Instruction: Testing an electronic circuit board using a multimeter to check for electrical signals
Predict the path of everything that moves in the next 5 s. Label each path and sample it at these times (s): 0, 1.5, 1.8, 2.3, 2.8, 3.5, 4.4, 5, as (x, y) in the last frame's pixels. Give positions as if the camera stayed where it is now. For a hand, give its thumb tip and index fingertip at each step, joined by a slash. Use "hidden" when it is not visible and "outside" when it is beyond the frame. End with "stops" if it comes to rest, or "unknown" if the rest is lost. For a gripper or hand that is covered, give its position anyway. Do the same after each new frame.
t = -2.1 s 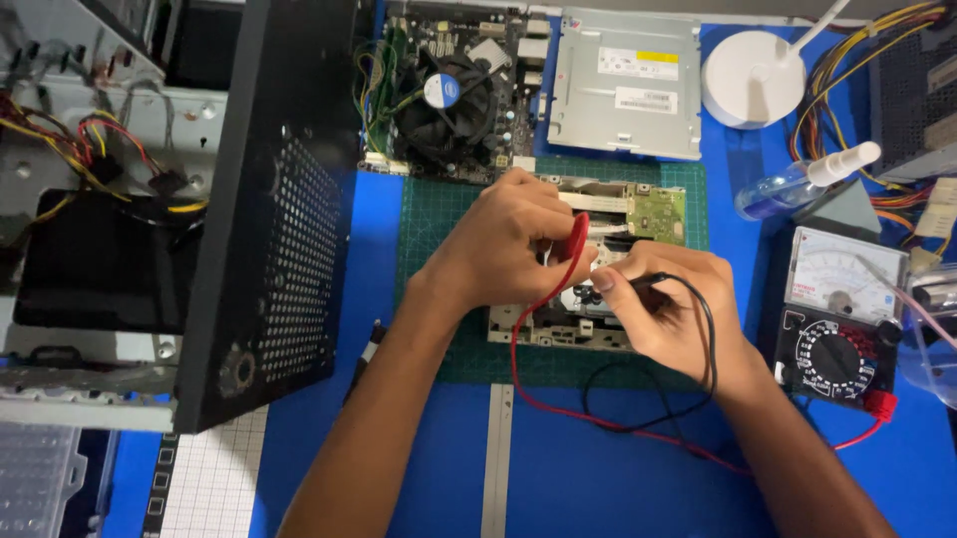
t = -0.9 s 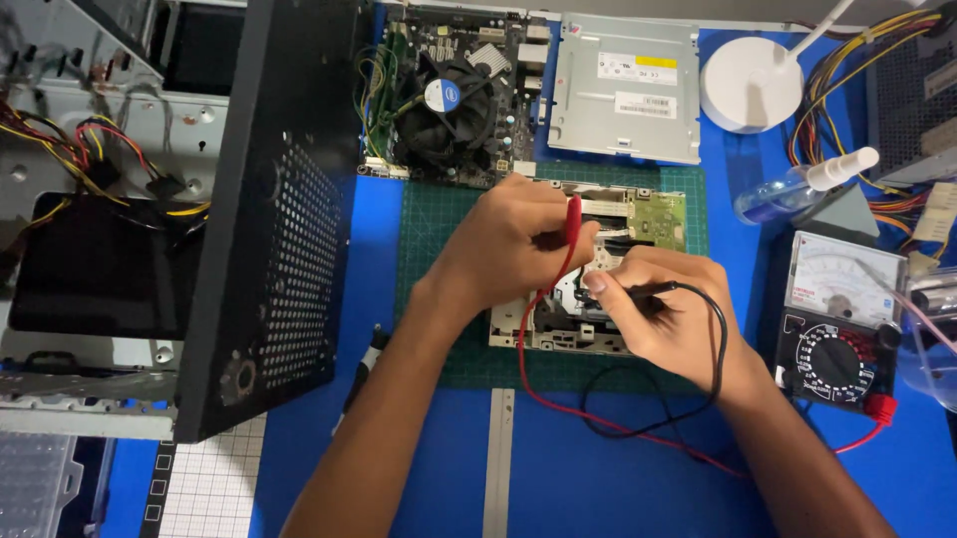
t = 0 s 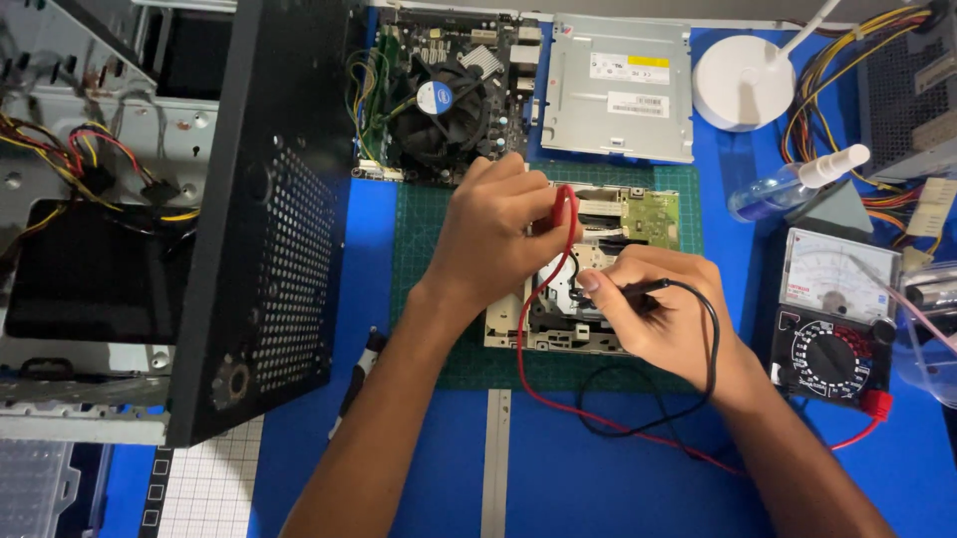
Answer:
black multimeter probe: (630, 290) (646, 271) (659, 265) (658, 256) (654, 256) (649, 247) (649, 254) (649, 257)
left hand: (572, 209)/(551, 231) (602, 225)/(563, 243) (600, 243)/(568, 248) (598, 246)/(579, 249) (598, 250)/(586, 247) (605, 253)/(595, 241) (602, 249)/(590, 242) (598, 244)/(578, 247)
right hand: (589, 266)/(618, 310) (607, 236)/(627, 301) (624, 222)/(619, 276) (630, 210)/(618, 267) (623, 215)/(619, 269) (619, 212)/(617, 258) (620, 222)/(626, 275) (617, 222)/(622, 280)

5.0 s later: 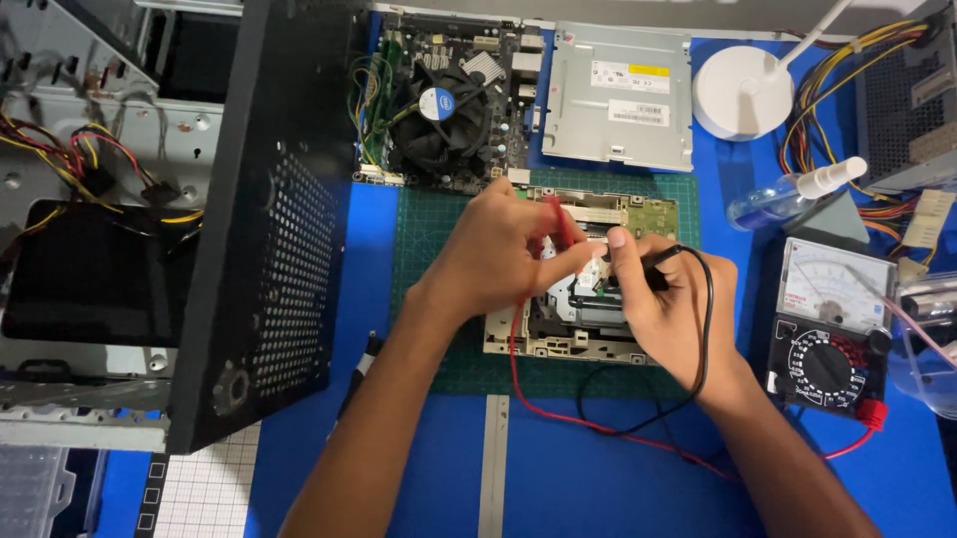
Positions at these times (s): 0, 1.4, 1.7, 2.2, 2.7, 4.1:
red multimeter probe: (567, 232) (558, 222) (557, 215) stops
left hand: (596, 250)/(576, 252) (590, 236)/(571, 242) (585, 230)/(566, 240) (585, 217)/(566, 238) (583, 221)/(563, 237) (583, 217)/(570, 228)

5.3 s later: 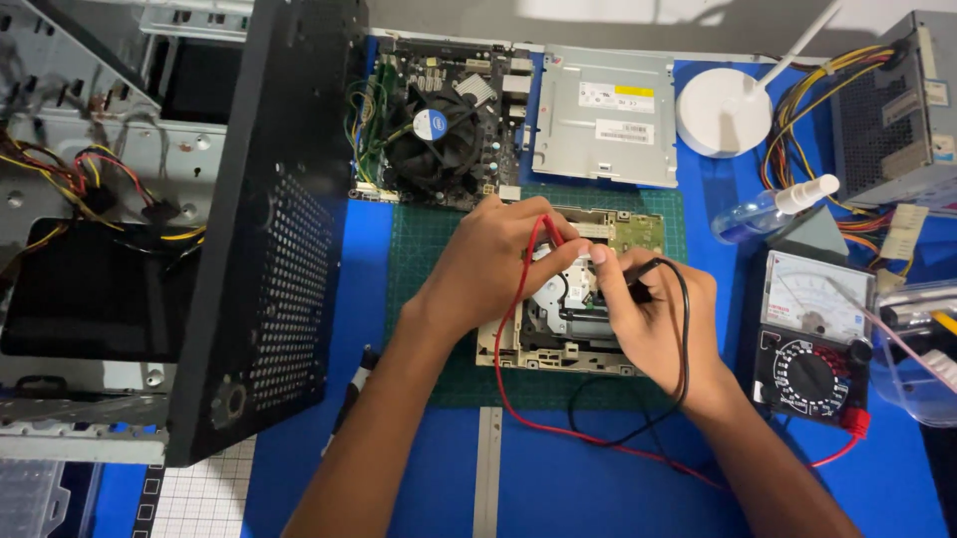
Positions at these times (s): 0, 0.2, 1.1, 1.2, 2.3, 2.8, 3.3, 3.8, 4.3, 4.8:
black multimeter probe: (634, 273) (636, 275) (635, 274) (637, 274) (648, 272) (652, 270) (649, 270) (649, 268) stops
right hand: (597, 244)/(612, 295) (599, 244)/(610, 295) (600, 239)/(608, 296) (598, 243)/(608, 294) (612, 237)/(613, 284) (622, 233)/(617, 283) (618, 239)/(615, 279) (622, 241)/(611, 266) (612, 239)/(614, 261) (625, 238)/(616, 255)

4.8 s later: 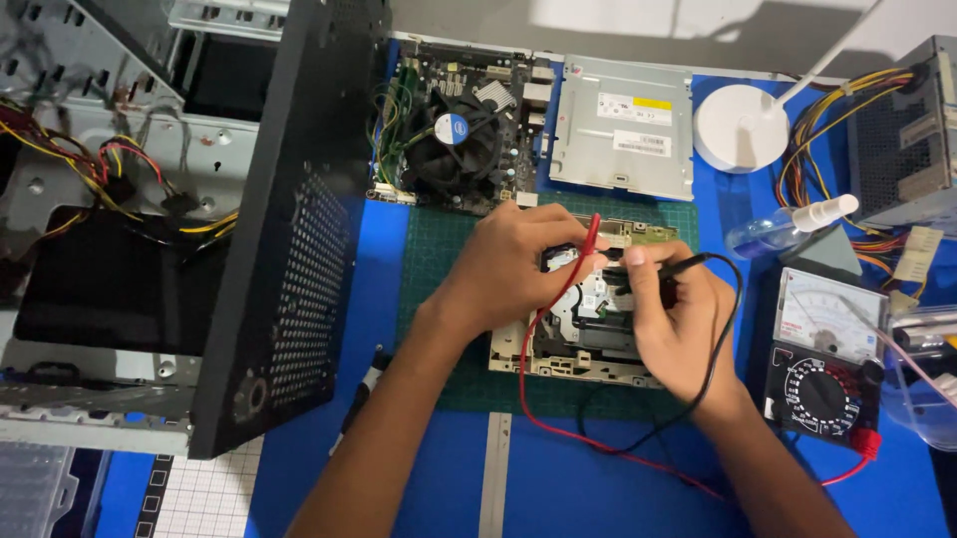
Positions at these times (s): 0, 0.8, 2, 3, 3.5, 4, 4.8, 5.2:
red multimeter probe: (591, 242) (589, 242) (583, 242) (587, 246) (589, 244) (594, 257) stops
black multimeter probe: (665, 272) (656, 270) (650, 273) (650, 275) (666, 274) (680, 277) (664, 288) (651, 290)
left hand: (597, 258)/(593, 251) (596, 260)/(592, 253) (596, 261)/(585, 257) (604, 269)/(594, 264) (606, 270)/(598, 264) (605, 276)/(607, 255) (602, 270)/(597, 262) (601, 269)/(594, 260)
right hand: (639, 248)/(629, 265) (632, 242)/(626, 271) (624, 246)/(619, 280) (625, 247)/(624, 283) (638, 247)/(630, 287) (664, 240)/(633, 284) (630, 252)/(621, 314) (616, 253)/(626, 322)

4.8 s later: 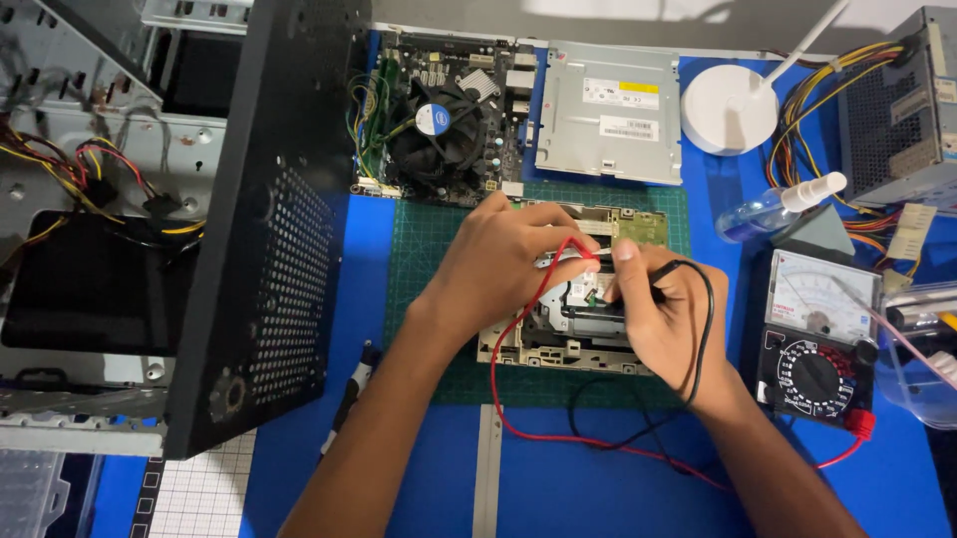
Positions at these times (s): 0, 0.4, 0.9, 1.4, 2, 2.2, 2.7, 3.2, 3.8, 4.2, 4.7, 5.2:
black multimeter probe: (652, 276) (638, 279) (635, 279) (635, 279) (634, 277) (636, 277) (634, 277) (636, 278) (637, 277) (634, 281) (627, 284) (630, 290)
right hand: (617, 240)/(609, 303) (602, 242)/(615, 312) (593, 244)/(611, 310) (593, 244)/(613, 309) (593, 246)/(612, 308) (589, 252)/(611, 309) (595, 242)/(619, 314) (596, 239)/(613, 313) (598, 242)/(613, 315) (594, 246)/(613, 319) (589, 252)/(620, 316) (588, 251)/(615, 321)

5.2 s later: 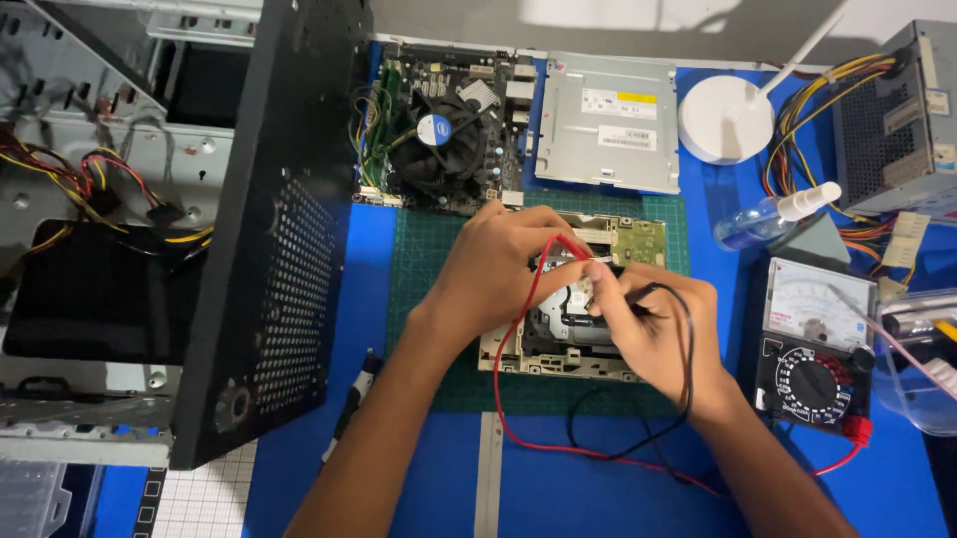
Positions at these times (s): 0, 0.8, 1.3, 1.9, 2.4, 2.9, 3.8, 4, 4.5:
red multimeter probe: (576, 251) (582, 242) (570, 229) (559, 234) (537, 237) stops
black multimeter probe: (631, 297) (709, 264) (683, 242) (664, 266) (625, 286) (616, 283) stops
left hand: (585, 267)/(582, 254) (604, 253)/(595, 249) (594, 240)/(579, 237) (578, 239)/(569, 242) (562, 238)/(533, 255) (559, 236)/(534, 256) (564, 235)/(541, 250) (566, 237)/(543, 255) (560, 243)/(534, 259)
right hand: (589, 259)/(615, 328) (716, 220)/(676, 253) (665, 236)/(664, 222) (652, 240)/(623, 263) (595, 265)/(593, 291) (589, 267)/(585, 281) stops

